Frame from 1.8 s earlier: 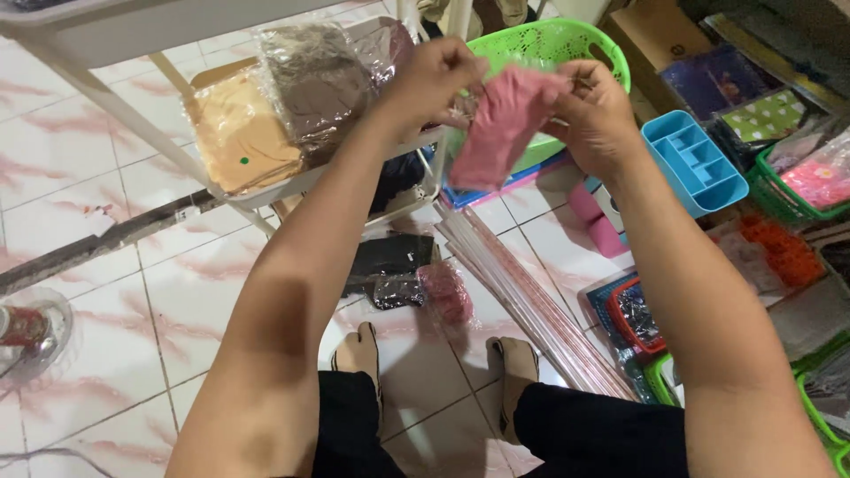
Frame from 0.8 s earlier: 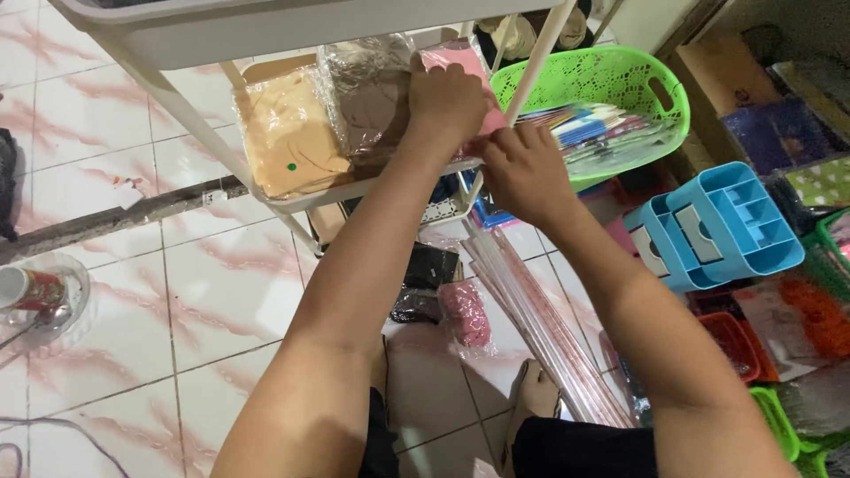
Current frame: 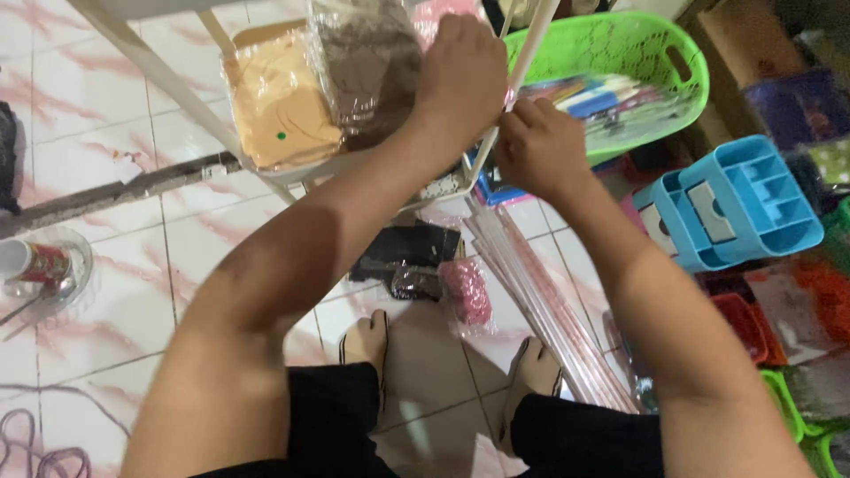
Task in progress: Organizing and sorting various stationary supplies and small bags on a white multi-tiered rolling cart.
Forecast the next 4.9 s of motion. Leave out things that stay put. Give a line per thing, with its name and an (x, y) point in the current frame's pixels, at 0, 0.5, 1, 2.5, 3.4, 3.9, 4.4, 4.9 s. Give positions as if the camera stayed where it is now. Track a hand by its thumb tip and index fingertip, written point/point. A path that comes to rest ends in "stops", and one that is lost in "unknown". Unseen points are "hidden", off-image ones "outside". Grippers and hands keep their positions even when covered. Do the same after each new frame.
pink fabric in clear plastic packet: (452, 42) (398, 40) stops
pink fabric in clear plastic packet: (466, 292) (466, 292) (466, 292) (511, 129) (528, 146) (526, 142) (515, 156) (503, 138)
left hand: (488, 76)/(482, 61) (426, 265)/(424, 259) (448, 279)/(442, 277) (475, 96)/(481, 87) (489, 103)/(497, 77) (489, 82)/(495, 78) (518, 136)/(517, 106) (499, 119)/(491, 107)
right hand: (504, 139)/(506, 131) (481, 218)/(483, 217) (478, 268)/(474, 261) (563, 61)/(553, 70) (568, 74)/(559, 85) (570, 75)/(561, 86) (527, 108)/(541, 92) (534, 103)/(535, 121)

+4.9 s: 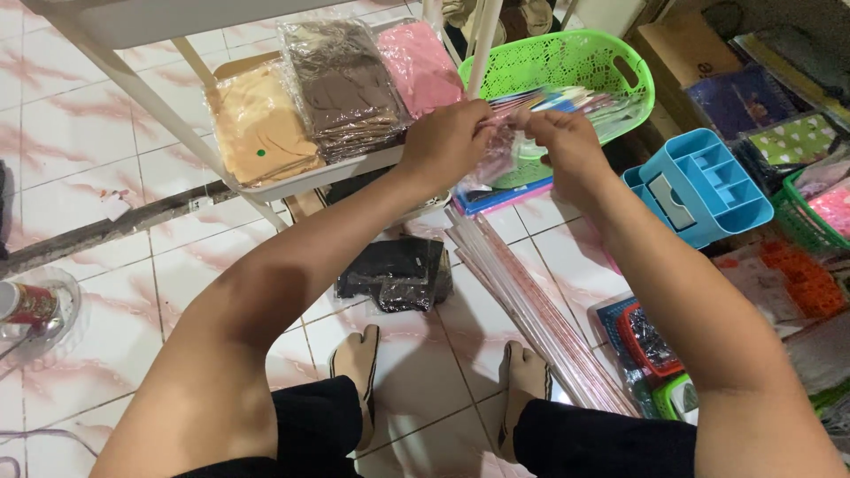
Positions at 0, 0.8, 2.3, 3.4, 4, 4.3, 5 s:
pink fabric in clear plastic packet: (498, 150) (491, 155) (417, 79) (402, 76) stops
black fabric in clear plastic packet: (393, 260) (393, 260) (393, 260) (393, 260) (389, 258) (404, 254) (456, 194)
left hand: (494, 133)/(486, 123) (486, 128)/(482, 116) (457, 64)/(442, 40) (406, 261)/(407, 253) (395, 284)/(403, 256) (401, 272)/(403, 266) (413, 221)/(413, 205)
right hand: (523, 117)/(525, 133) (510, 149)/(524, 109) (443, 141)/(438, 126) (459, 232)/(455, 223) (453, 275)/(447, 271) (442, 281)/(426, 245) (481, 166)/(492, 170)

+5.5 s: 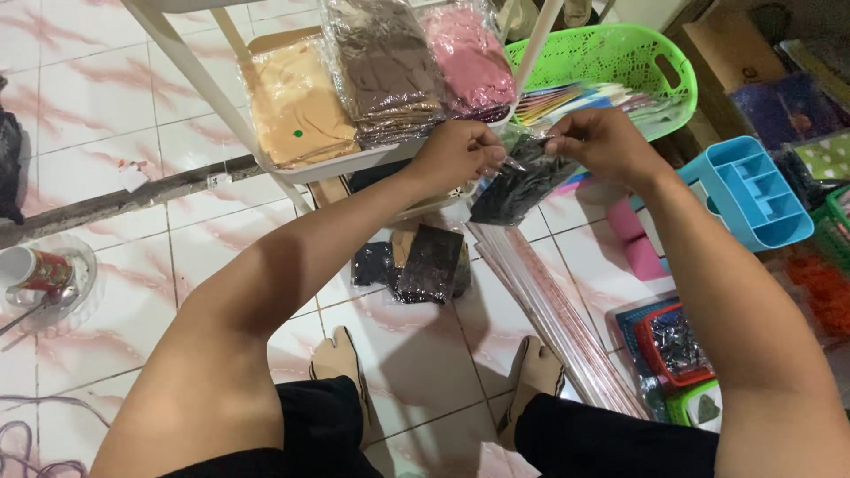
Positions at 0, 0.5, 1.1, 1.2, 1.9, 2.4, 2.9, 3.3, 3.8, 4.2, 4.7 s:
black fabric in clear plastic packet: (521, 181) (515, 149) (409, 74) (394, 70) (350, 73) (321, 105) (319, 100) (327, 103) (327, 102) (328, 106) (323, 95)
left hand: (504, 154)/(501, 155) (486, 175)/(487, 149) (373, 43)/(386, 17) (350, 49)/(362, 21) (359, 66)/(341, 41) (344, 86)/(349, 87) (352, 50)/(337, 41) (347, 65)/(338, 41) (355, 78)/(342, 45) (359, 80)/(346, 47) (362, 88)/(353, 54)
right hand: (547, 150)/(552, 147) (528, 145)/(533, 127) (443, 121)/(417, 108) (428, 127)/(399, 107) (366, 135)/(346, 111) (348, 156)/(331, 131) (348, 163)/(331, 116) (344, 212)/(328, 159) (346, 209)/(333, 159) (351, 214)/(332, 161) (349, 207)/(334, 159)

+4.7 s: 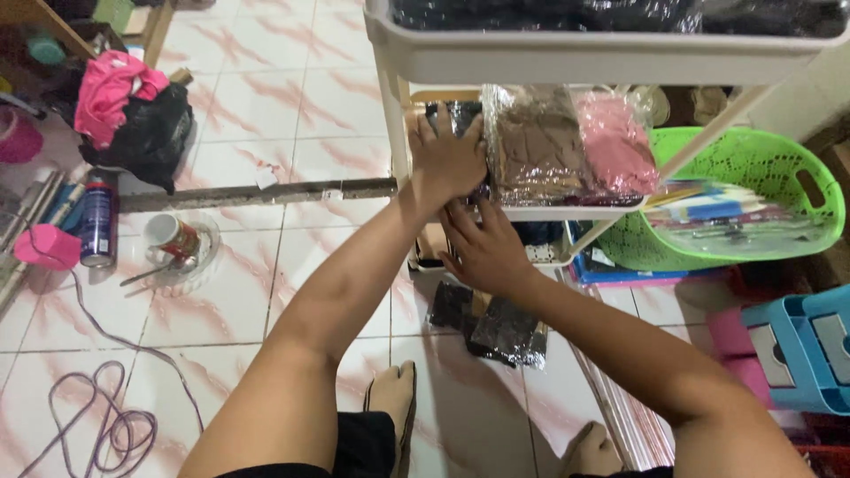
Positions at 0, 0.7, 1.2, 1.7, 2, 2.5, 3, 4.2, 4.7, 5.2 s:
flat dark fabric packet with white sticker: (507, 327) (507, 327) (507, 327) (510, 316) (533, 322) (613, 235) (512, 160) (445, 137) (453, 142) (452, 146)
left hand: (482, 144)/(480, 112) (518, 168)/(512, 127) (490, 336)/(480, 330) (479, 325)/(463, 298) (528, 301)/(515, 293) (605, 185)/(575, 185) (497, 76)/(498, 90) (431, 99)/(426, 93) (471, 112)/(471, 85) (478, 124)/(477, 93)
right hand: (440, 252)/(442, 205) (469, 286)/(463, 257) (561, 343)/(560, 329) (537, 355)/(524, 327) (536, 358)/(529, 304) (632, 201)/(627, 195) (527, 213)/(535, 174) (465, 194)/(467, 187) (463, 202)/(451, 173) (424, 247)/(426, 185)

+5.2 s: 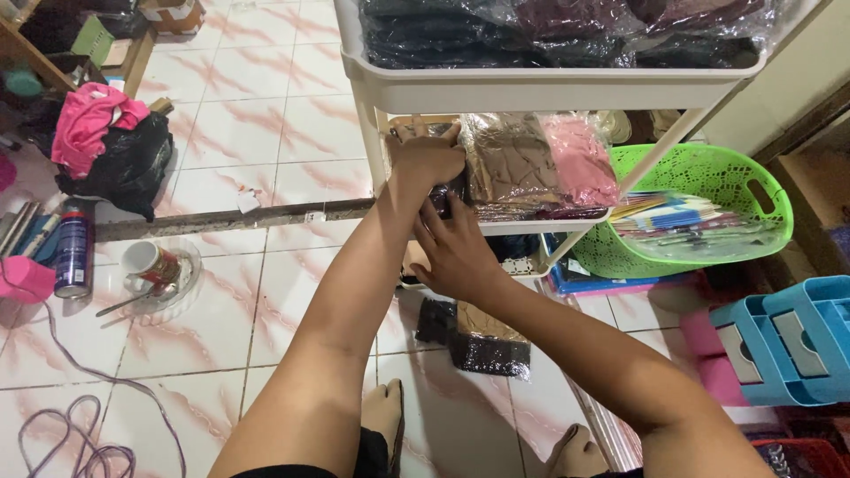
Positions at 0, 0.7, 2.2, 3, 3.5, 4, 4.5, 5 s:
flat dark fabric packet with white sticker: (436, 173) (440, 175) (412, 159) stops
dark grey fabric in clear plastic packet: (490, 353) (490, 353) (490, 353) (494, 343) (515, 351) (589, 312) (612, 304) (601, 297)
tan fabric in clear plastic packet: (487, 321) (487, 321) (487, 321) (497, 311) (502, 310) (496, 316) stops
left hand: (459, 149)/(458, 120) (470, 115)/(466, 101) (488, 301)/(496, 284) (471, 339)/(457, 299) (477, 346)/(475, 336) (568, 288)/(571, 257) (585, 243)/(594, 213) (593, 227)/(575, 209)
right hand: (412, 268)/(412, 209) (461, 211)/(467, 203) (537, 311)/(541, 301) (516, 377)/(518, 341) (543, 346)/(553, 328) (607, 277)/(594, 259) (612, 237)/(607, 223) (572, 261)/(567, 241)

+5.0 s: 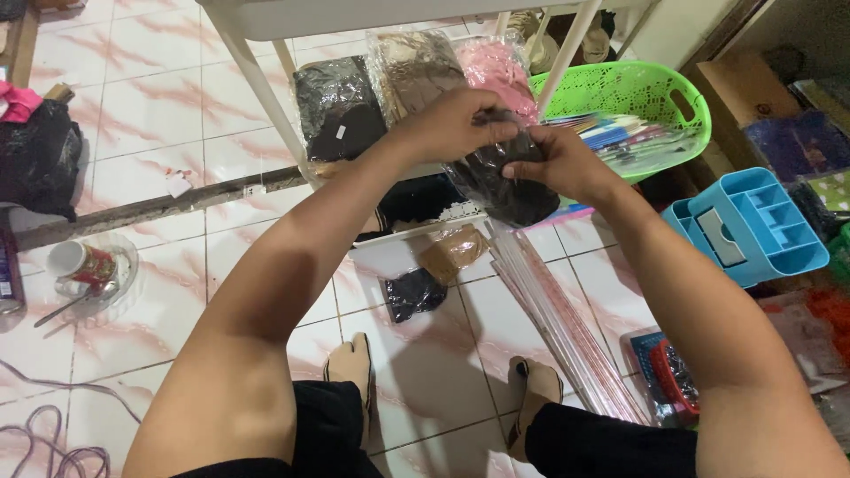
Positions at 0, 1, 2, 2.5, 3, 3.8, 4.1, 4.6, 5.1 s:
dark grey fabric in clear plastic packet: (505, 173) (472, 106) (374, 99) (357, 100) (353, 103) (367, 102) stops
left hand: (516, 135)/(501, 123) (509, 98)/(493, 122) (357, 46)/(322, 19) (370, 76)/(357, 48) (381, 83)/(372, 75) (391, 77)/(384, 58) (388, 62)/(357, 51) (382, 73)/(360, 61) (392, 77)/(383, 52)
right hand: (508, 175)/(501, 159) (504, 171)/(516, 155) (402, 110)/(418, 81) (393, 137)/(385, 112) (381, 135)/(382, 124) (368, 198)/(349, 148) (368, 199)/(351, 152) (369, 199)/(351, 155) (362, 216)/(353, 162)

